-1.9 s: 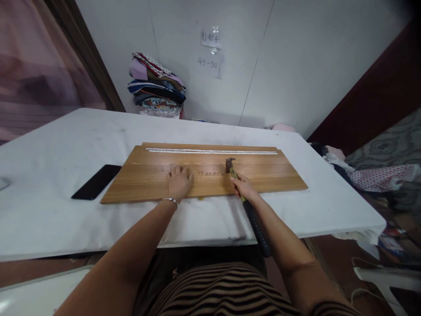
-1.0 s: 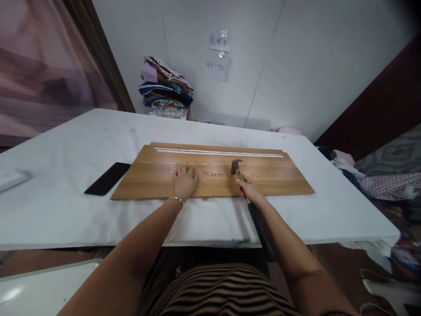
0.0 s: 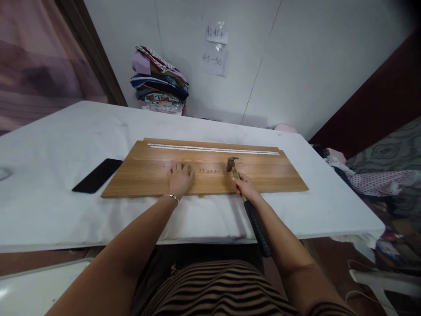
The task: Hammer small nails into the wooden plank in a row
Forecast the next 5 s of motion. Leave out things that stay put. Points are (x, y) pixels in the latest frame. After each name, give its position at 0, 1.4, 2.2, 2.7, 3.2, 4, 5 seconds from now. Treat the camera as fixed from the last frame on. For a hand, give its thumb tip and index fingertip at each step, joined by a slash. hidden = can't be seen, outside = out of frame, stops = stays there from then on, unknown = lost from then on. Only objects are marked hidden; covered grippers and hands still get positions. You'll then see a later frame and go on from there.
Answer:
claw hammer with yellow and black handle: (244, 198) (244, 193) (207, 192) (206, 197) (212, 194) stops
left hand: (192, 171)/(190, 168) (201, 171)/(203, 170) (224, 176)/(221, 175) (221, 178)/(219, 183) (227, 175)/(224, 179) (227, 175)/(224, 179) (230, 176)/(227, 179)
right hand: (231, 179)/(236, 180) (234, 168)/(237, 172) (234, 167)/(231, 164) (242, 169)/(244, 164) stops

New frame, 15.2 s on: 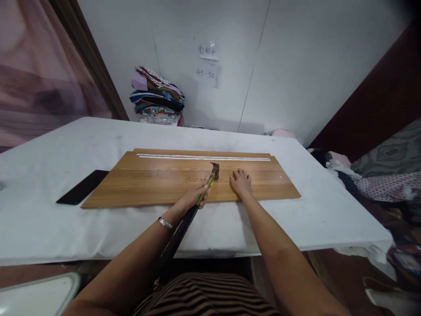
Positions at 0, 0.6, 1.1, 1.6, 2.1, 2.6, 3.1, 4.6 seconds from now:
claw hammer with yellow and black handle: (197, 205) (198, 204) (215, 201) (223, 203) (230, 206) stops
left hand: (211, 184)/(209, 188) (212, 184)/(209, 188) (223, 187)/(224, 187) (214, 194)/(216, 201) (178, 183)/(175, 177) stops

